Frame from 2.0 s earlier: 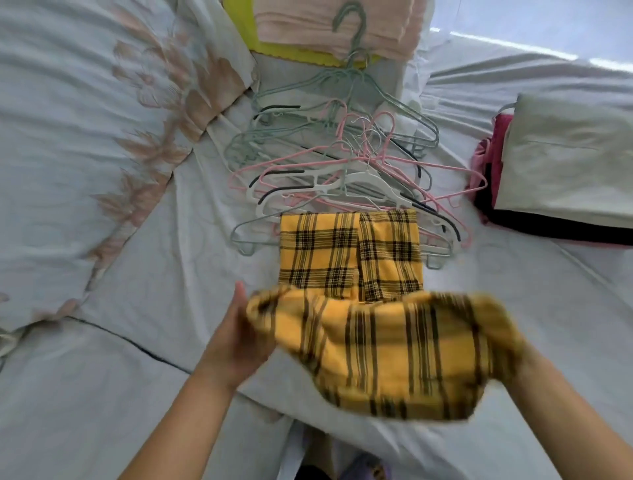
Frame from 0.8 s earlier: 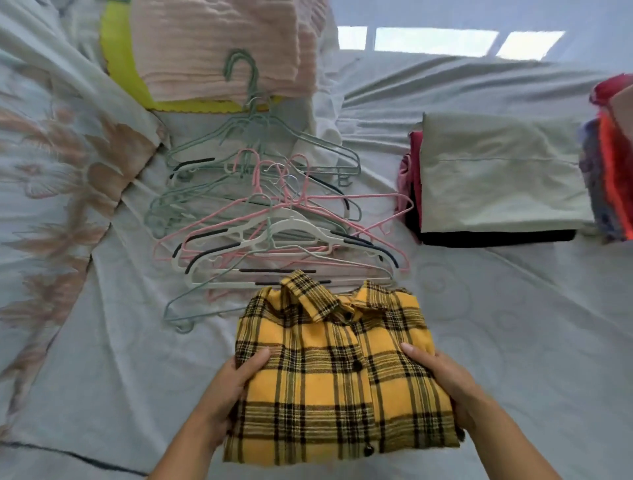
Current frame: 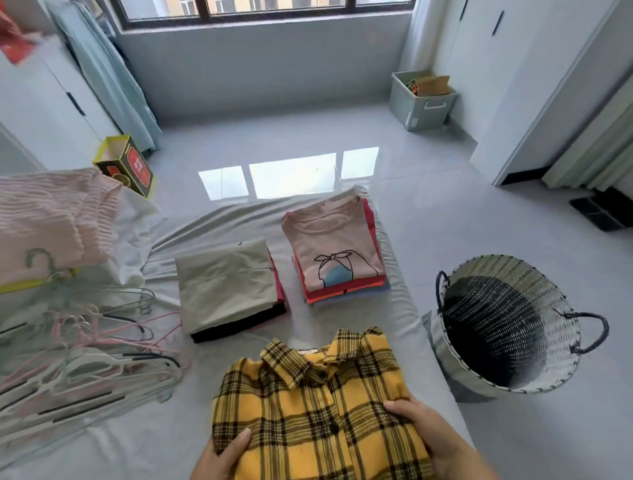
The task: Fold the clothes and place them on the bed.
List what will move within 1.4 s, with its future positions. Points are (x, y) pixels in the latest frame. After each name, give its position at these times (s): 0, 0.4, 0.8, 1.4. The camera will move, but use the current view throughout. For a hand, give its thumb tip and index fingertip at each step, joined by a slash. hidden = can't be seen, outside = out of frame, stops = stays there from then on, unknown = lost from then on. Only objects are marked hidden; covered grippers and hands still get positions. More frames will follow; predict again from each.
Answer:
yellow plaid shirt: (321, 421) (388, 309) (411, 251) (347, 229)
left hand: (257, 428)/(244, 402) (335, 302)/(325, 302) (358, 251)/(345, 249) (316, 224)/(301, 229)
right hand: (379, 406)/(372, 396) (436, 294)/(427, 286) (452, 234)/(440, 228) (371, 206)/(370, 210)

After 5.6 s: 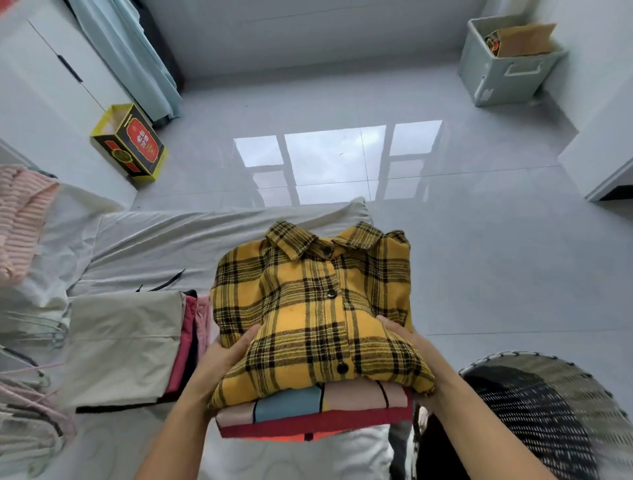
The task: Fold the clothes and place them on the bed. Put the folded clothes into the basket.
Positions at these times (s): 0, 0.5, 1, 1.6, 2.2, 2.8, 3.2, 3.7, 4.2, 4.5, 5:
yellow plaid shirt: (316, 312) outside (554, 452) (488, 441) (476, 422) (438, 385) (436, 379) stops
stack of folded pink and red tops: (315, 408) outside outside outside (442, 455) (442, 455) (442, 455) (442, 455) hidden hidden hidden
clothes stack topped by lavender polo: hidden (271, 330) (271, 330) (271, 330) (271, 330) (271, 330) (271, 330) (271, 330) (271, 330) (301, 346) (298, 345)
left hand: (273, 333)/(258, 310) (505, 402)/(475, 378) (495, 446)/(476, 429) (448, 436)/(432, 421) (428, 411)/(399, 394) (430, 407)/(406, 361) (435, 412)/(415, 368) (439, 414)/(423, 382) (268, 317)/(237, 307) (269, 311)/(235, 303) (256, 314)/(260, 322)

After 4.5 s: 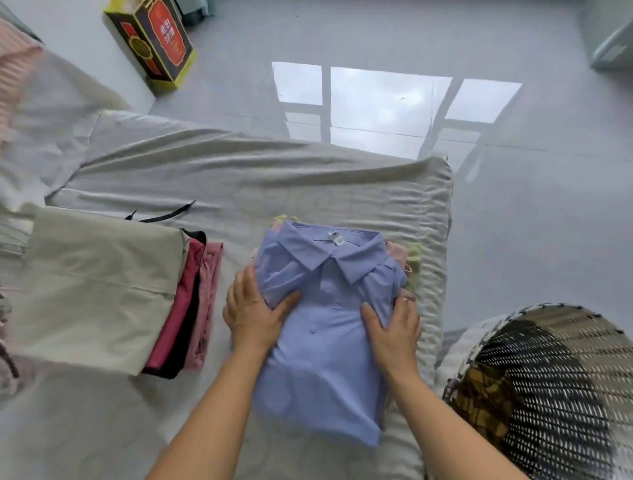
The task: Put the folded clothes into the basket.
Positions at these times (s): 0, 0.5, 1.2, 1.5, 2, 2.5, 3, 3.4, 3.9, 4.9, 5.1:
clothes stack topped by lavender polo: (324, 329) (320, 326) (322, 358) (474, 417) (552, 473) (479, 426) (463, 413) (462, 405) (467, 405) (487, 390) (487, 390)
left hand: (304, 289)/(254, 263) (285, 290)/(282, 294) (301, 337)/(268, 295) (601, 441)/(421, 320) (566, 424)/(538, 386) (470, 398)/(450, 376) (447, 389)/(425, 370) (447, 393)/(422, 374) (483, 407)/(460, 367) (323, 331)/(309, 307) (261, 341)/(246, 323)
right hand: (361, 304)/(396, 289) (367, 307)/(382, 316) (429, 323)/(411, 305) outside/(575, 368) outside/(608, 478) (543, 431)/(518, 426) (504, 404)/(499, 400) (502, 400)/(502, 392) (509, 407)/(510, 411) (463, 376)/(451, 358) (374, 392)/(378, 367)

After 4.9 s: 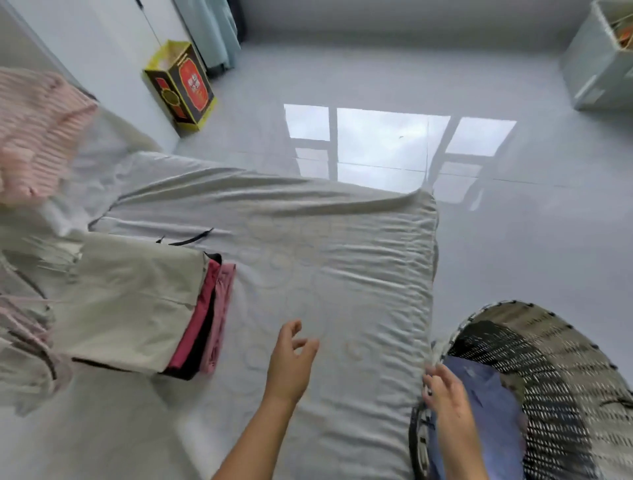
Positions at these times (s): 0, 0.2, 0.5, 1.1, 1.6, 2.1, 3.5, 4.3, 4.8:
clothes stack topped by beige trousers: (139, 302) (139, 302) (139, 302) (154, 300) (193, 305) (293, 319) (291, 346) (627, 464) (501, 450)
left hand: (316, 337)/(306, 318) (264, 346)/(252, 331) (135, 358)/(161, 377) (116, 326)/(152, 326) (170, 327)/(182, 337) (264, 408)/(271, 402) (240, 309)/(256, 327) (594, 403)/(534, 377) (482, 397)/(458, 396)
right hand: (428, 372)/(427, 364) (353, 381)/(363, 370) (275, 396)/(296, 385) (172, 309)/(215, 312) (228, 305)/(239, 319) (329, 322)/(343, 340) (342, 298)/(335, 308) unknown

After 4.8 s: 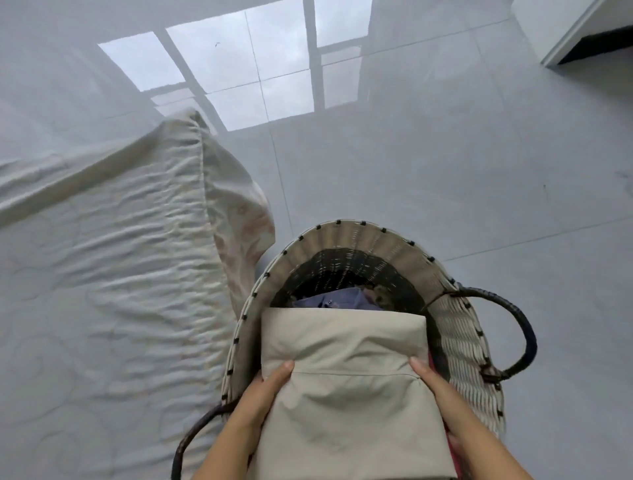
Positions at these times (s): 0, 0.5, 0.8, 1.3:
clothes stack topped by beige trousers: (351, 396) (346, 361) (345, 358) (342, 350)
left hand: (302, 364)/(297, 361) (304, 334)/(279, 335) (360, 362)/(344, 321) (349, 358)/(332, 318)
right hand: (404, 364)/(394, 363) (389, 330)/(387, 326) (360, 351)/(376, 319) (356, 343)/(369, 319)

